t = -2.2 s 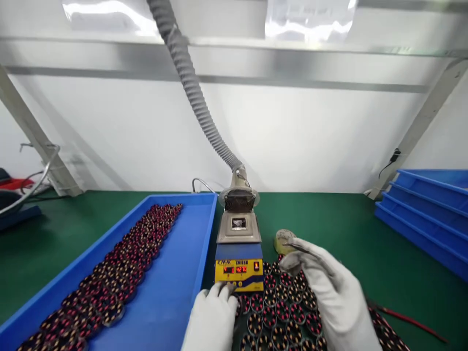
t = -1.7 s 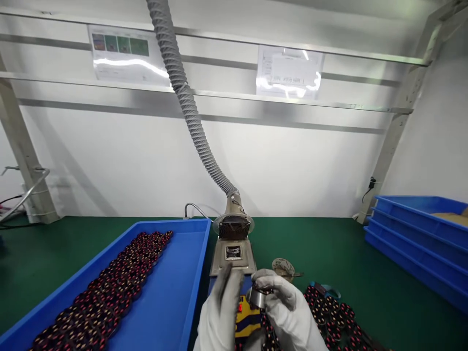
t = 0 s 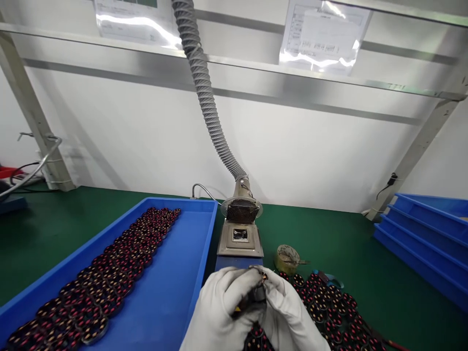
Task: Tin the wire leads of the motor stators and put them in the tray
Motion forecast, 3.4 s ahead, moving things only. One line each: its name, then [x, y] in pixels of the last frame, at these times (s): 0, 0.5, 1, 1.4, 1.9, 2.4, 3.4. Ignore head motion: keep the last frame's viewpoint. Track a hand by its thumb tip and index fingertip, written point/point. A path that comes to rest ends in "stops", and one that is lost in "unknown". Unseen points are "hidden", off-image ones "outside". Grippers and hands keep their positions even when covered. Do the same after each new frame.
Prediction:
round motor stator with copper windings: [255, 289] [258, 287] [250, 295] [250, 291] [257, 290] [256, 294] [254, 301]
left hand: [251, 298]/[258, 278] [248, 303]/[250, 273] [235, 288]/[238, 275] [230, 285]/[233, 277] [243, 306]/[245, 271] [230, 289]/[231, 277] [244, 280]/[237, 265]
right hand: [264, 285]/[253, 269] [271, 280]/[253, 278] [260, 290]/[243, 281] [255, 294]/[249, 273] [273, 282]/[250, 278] [268, 284]/[245, 287] [255, 310]/[265, 303]

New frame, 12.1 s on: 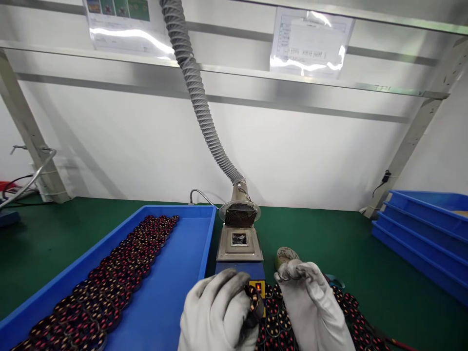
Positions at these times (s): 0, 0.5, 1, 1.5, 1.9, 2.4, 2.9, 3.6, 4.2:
round motor stator with copper windings: [253, 303] [256, 295] [255, 300] [251, 300] [249, 304] [261, 299] [253, 304] [248, 312] [254, 309]
left hand: [245, 305]/[246, 302] [255, 318]/[261, 292] [255, 320]/[261, 282] [256, 315]/[261, 294] [251, 305]/[253, 293] [258, 323]/[261, 278] [232, 289]/[227, 277] [245, 286]/[250, 278] [238, 290]/[231, 272]
right hand: [307, 284]/[300, 273] [261, 297]/[251, 277] [261, 287]/[250, 284] [256, 294]/[248, 284] [252, 298]/[246, 280] [274, 288]/[258, 284] [267, 295]/[247, 296] [248, 318]/[251, 308] [250, 318]/[264, 305]

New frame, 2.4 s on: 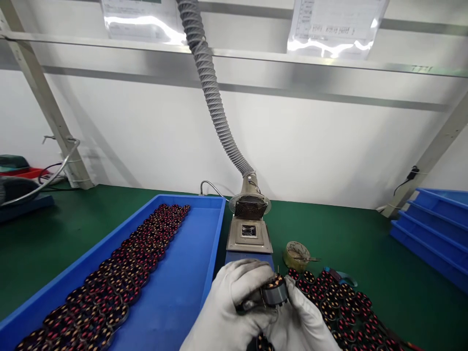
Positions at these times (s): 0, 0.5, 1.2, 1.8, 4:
round motor stator with copper windings: [273, 291] [266, 295] [261, 302] [267, 299] [248, 225]
left hand: [269, 313]/[275, 270] [246, 279]/[240, 267] [259, 277]/[263, 270] [252, 280]/[243, 262] unknown
right hand: [288, 281]/[271, 276] [281, 287]/[259, 287] [260, 307]/[264, 299] [261, 307]/[278, 297] [242, 224]/[246, 224]

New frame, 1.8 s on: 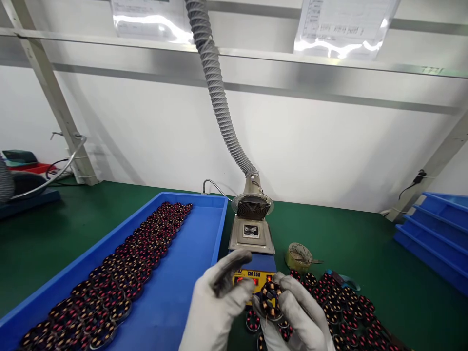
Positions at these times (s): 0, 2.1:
round motor stator with copper windings: [271, 299] [251, 225]
right hand: [264, 307]/[283, 298] [245, 223]/[249, 224]

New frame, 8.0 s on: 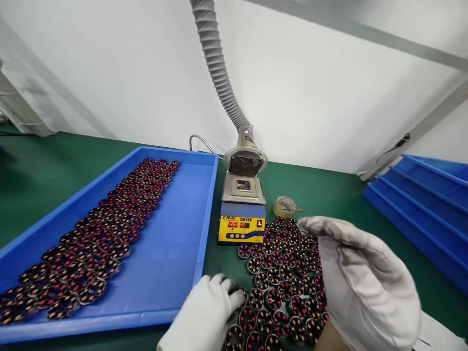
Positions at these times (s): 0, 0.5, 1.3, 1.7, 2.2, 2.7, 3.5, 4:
round motor stator with copper windings: [235, 295] [255, 244] [288, 234] [285, 231] [274, 227] [280, 230] [268, 230] [279, 228]
left hand: [230, 309]/[243, 302] [249, 251]/[255, 247] [295, 248]/[288, 225] [271, 238]/[277, 225] [257, 222]/[269, 220] [285, 245]/[288, 220] [272, 226]/[272, 216] [268, 246]/[280, 213]
right hand: [338, 246]/[333, 230] [342, 219]/[340, 204] [301, 251]/[293, 228] [328, 214]/[314, 208] [288, 229]/[269, 214] [286, 225]/[272, 220] [277, 228]/[266, 215] [296, 220]/[271, 218]

